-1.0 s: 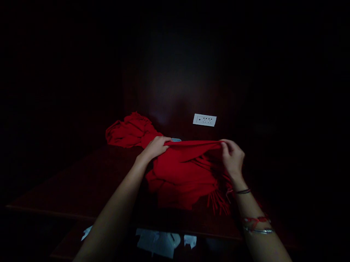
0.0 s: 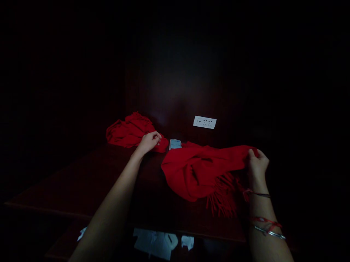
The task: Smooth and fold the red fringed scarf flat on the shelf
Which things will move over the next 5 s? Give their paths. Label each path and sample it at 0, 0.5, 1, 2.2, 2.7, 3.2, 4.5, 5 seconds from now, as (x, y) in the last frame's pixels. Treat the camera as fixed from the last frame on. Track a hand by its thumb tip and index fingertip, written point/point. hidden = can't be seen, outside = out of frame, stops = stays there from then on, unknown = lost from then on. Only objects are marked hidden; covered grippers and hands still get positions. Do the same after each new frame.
red fringed scarf: (200, 172) (202, 176) (195, 153) (159, 163) (158, 154) (165, 169) stops
left hand: (162, 137)/(163, 139) (190, 169)/(191, 160) (152, 129)/(156, 129) (150, 140)/(150, 144) (90, 127)/(94, 129) (147, 143)/(144, 149) (168, 164)/(169, 159) (168, 154)/(166, 159)
right hand: (248, 148)/(246, 147) (221, 154)/(217, 150) (234, 124)/(231, 124) (153, 153)/(154, 152) (213, 159)/(221, 164) (195, 171)/(190, 161) (182, 152)/(181, 155) (174, 164)/(175, 166)

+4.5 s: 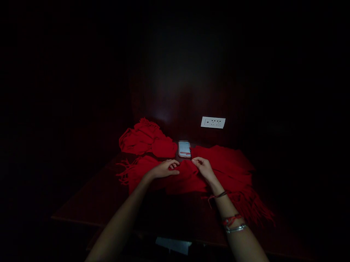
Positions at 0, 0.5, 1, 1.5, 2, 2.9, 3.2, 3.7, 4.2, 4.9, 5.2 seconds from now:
red fringed scarf: (178, 180) (176, 181) (177, 178) (177, 177) (177, 175) (176, 181) (173, 182) (168, 178) (155, 179) (167, 180) (176, 169)
left hand: (179, 172)/(179, 166) (178, 163)/(177, 167) (172, 164)/(174, 165) (170, 162)/(173, 160) (166, 156)/(169, 153) (180, 173)/(186, 161) (177, 157)/(176, 153) (162, 146)/(165, 147) (122, 147)/(121, 136) (162, 186)/(165, 173) (169, 155)/(169, 156)
right hand: (192, 160)/(191, 162) (185, 174)/(186, 174) (191, 160)/(189, 165) (192, 159)/(191, 164) (193, 158)/(191, 163) (184, 165)/(180, 165) (185, 167)/(180, 166) (182, 170)/(181, 167) (191, 171)/(189, 166) (189, 175)/(187, 175) (197, 157)/(196, 156)

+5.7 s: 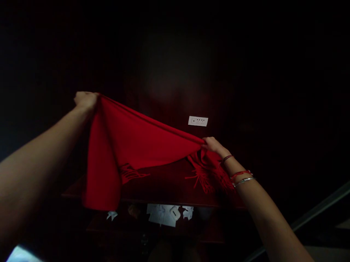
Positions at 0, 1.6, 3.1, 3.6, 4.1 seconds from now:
red fringed scarf: (139, 142) (171, 153) (166, 139) (161, 138) (165, 181)
left hand: (102, 97)/(98, 97) (169, 116)/(165, 123) unknown
right hand: (203, 144)/(203, 143) (204, 140)/(200, 132) (241, 130)/(238, 129) (239, 126)/(238, 128) (198, 134)/(199, 137)

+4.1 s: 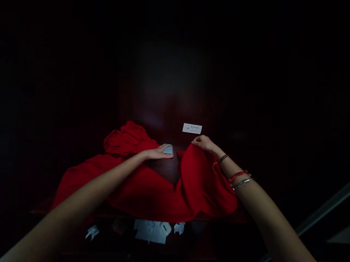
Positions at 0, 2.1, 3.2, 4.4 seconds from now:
red fringed scarf: (156, 193) (145, 182) (165, 155) (162, 172)
left hand: (171, 157)/(170, 150) (170, 151)/(168, 150) (149, 125)/(148, 125) (135, 137)/(132, 136)
right hand: (192, 142)/(193, 145) (182, 166)/(181, 156) (267, 101)/(266, 99) (218, 145)/(218, 146)

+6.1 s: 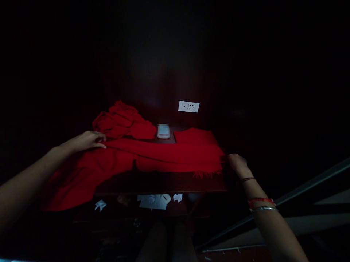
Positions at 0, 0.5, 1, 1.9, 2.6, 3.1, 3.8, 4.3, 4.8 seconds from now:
red fringed scarf: (139, 156) (144, 160) (152, 161) (142, 152) (145, 144) (150, 147) (138, 148) (136, 147) (136, 151)
left hand: (106, 147)/(104, 142) (133, 143)/(133, 143) (166, 149)/(165, 149) (128, 139)/(126, 138) (119, 112)/(117, 115) (148, 130)/(149, 129) (158, 153)/(168, 152) (166, 152)/(167, 154) (166, 157)/(166, 159)

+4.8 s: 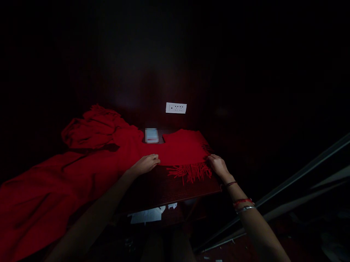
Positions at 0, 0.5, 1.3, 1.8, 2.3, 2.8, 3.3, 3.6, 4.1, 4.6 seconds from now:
left hand: (157, 163)/(157, 166) (160, 164)/(160, 165) (159, 165)/(160, 167) (159, 166)/(159, 168) (159, 165)/(160, 166) (162, 166)/(162, 168) (162, 163)/(156, 152) (162, 162)/(156, 152) (163, 165)/(162, 155) (157, 166)/(163, 162)
right hand: (210, 160)/(207, 161) (200, 161)/(195, 158) (183, 164)/(182, 165) (201, 161)/(197, 159) (206, 158)/(202, 156) (210, 160)/(205, 160) (164, 153)/(164, 145) (167, 153)/(167, 145) (173, 166)/(169, 162) (174, 165)/(171, 164)

